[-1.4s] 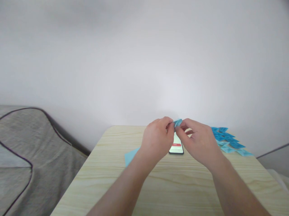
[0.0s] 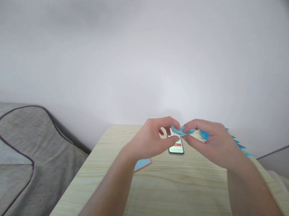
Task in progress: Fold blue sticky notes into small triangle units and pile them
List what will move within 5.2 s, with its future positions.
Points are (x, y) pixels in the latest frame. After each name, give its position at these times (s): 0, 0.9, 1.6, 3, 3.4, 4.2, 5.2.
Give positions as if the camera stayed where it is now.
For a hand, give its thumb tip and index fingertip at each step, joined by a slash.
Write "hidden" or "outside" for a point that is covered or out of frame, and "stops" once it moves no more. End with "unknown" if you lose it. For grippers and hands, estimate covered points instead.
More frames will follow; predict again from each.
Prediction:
left hand: (180, 137)/(182, 133) (181, 133)/(178, 130) (180, 132)/(178, 127) (181, 128)/(178, 136) (179, 128)/(178, 137) (176, 126)/(175, 133) (180, 134)/(180, 139)
right hand: (187, 135)/(184, 134) (187, 132)/(189, 132) (185, 132)/(184, 134) (184, 131)/(186, 140) (186, 131)/(186, 140) (184, 133)/(186, 139) (183, 135)/(181, 140)

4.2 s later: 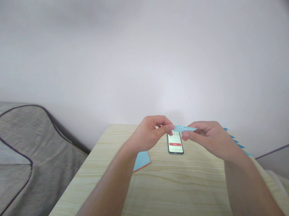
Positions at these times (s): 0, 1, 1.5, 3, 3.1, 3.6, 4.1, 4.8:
folded light blue paper unit: (182, 129) (182, 132) (180, 133) (191, 169) (190, 172) (191, 180) stops
left hand: (175, 126)/(175, 133) (179, 133)/(179, 138) (177, 135)/(176, 140) (184, 174)/(188, 174) (184, 177)/(188, 177) (186, 186)/(190, 185) (183, 186)/(188, 186) (183, 187)/(187, 187)
right hand: (184, 133)/(185, 139) (183, 134)/(180, 139) (182, 137)/(182, 144) (198, 178)/(193, 167) (198, 176)/(194, 168) (196, 181)/(192, 181) (192, 183)/(190, 183) (192, 183)/(189, 182)

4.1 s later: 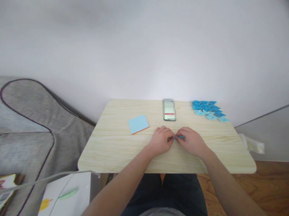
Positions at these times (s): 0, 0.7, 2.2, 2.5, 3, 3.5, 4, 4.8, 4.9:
folded light blue paper unit: (177, 137) (177, 137) (220, 122) (214, 120) stops
left hand: (172, 139)/(175, 139) (172, 139)/(174, 140) (136, 133)/(136, 126) (137, 131)/(137, 128) (136, 131)/(136, 126) (133, 125)/(132, 119) (133, 125)/(134, 120) (132, 124)/(130, 116) (132, 125)/(130, 117)
right hand: (178, 137)/(177, 138) (178, 137)/(176, 137) (214, 118)/(214, 117) (183, 133)/(182, 132) (145, 128)/(145, 125) (145, 128)/(146, 124) (145, 128)/(146, 124) (145, 129)/(146, 125) (145, 129)/(144, 127)

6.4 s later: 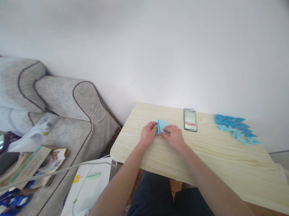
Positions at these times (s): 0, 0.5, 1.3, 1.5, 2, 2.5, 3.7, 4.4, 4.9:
light blue sticky note sheet: (162, 126) (168, 124) (195, 137) (196, 143) (191, 159) (189, 154) (188, 150) stops
left hand: (156, 126)/(158, 125) (156, 129)/(157, 124) (185, 134)/(186, 132) (184, 139)/(188, 139) (180, 161)/(186, 156) (181, 161)/(183, 155) (180, 156)/(187, 150) stops
right hand: (162, 133)/(163, 132) (171, 130)/(170, 131) (203, 145)/(201, 143) (208, 149)/(205, 147) (203, 168)/(200, 167) (192, 159)/(190, 158) (187, 148)/(187, 148) stops

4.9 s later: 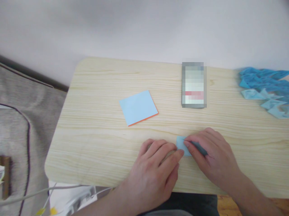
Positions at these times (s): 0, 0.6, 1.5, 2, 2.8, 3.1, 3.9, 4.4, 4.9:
light blue sticky note sheet: (188, 146) (194, 147) (201, 175) (207, 171) (193, 161) (191, 158) (193, 154) stops
left hand: (176, 164)/(186, 155) (185, 158)/(184, 157) (184, 177)/(184, 175) (179, 174)/(197, 175) (173, 177)/(180, 168) (174, 174)/(180, 166) (178, 167)/(187, 157) (179, 166)/(187, 154) (178, 167)/(187, 155)
right hand: (187, 145)/(188, 144) (198, 153)/(197, 145) (214, 172)/(213, 164) (214, 158)/(210, 141) (197, 166)/(194, 163) (195, 159)/(193, 157) (195, 151)/(194, 150) stops

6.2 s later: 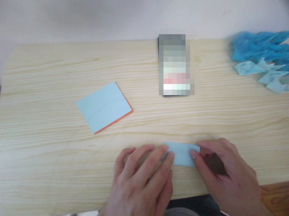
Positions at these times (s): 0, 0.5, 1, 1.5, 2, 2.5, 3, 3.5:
light blue sticky note sheet: (182, 154) (182, 154) (179, 154) (183, 156) (183, 160) (186, 163) (185, 164) (186, 179)
left hand: (170, 175)/(175, 158) (170, 173)/(176, 158) (168, 176)/(178, 160) (170, 185)/(185, 170) (168, 194)/(177, 172) (166, 198)/(177, 175) (167, 199)/(176, 176) (171, 203)/(179, 184)
right hand: (196, 156)/(198, 147) (198, 155)/(201, 145) (194, 158)/(195, 152) (190, 161)/(196, 147) (190, 160)/(195, 146) (191, 167)/(197, 149) (199, 168)/(207, 153) (191, 189)/(187, 174)

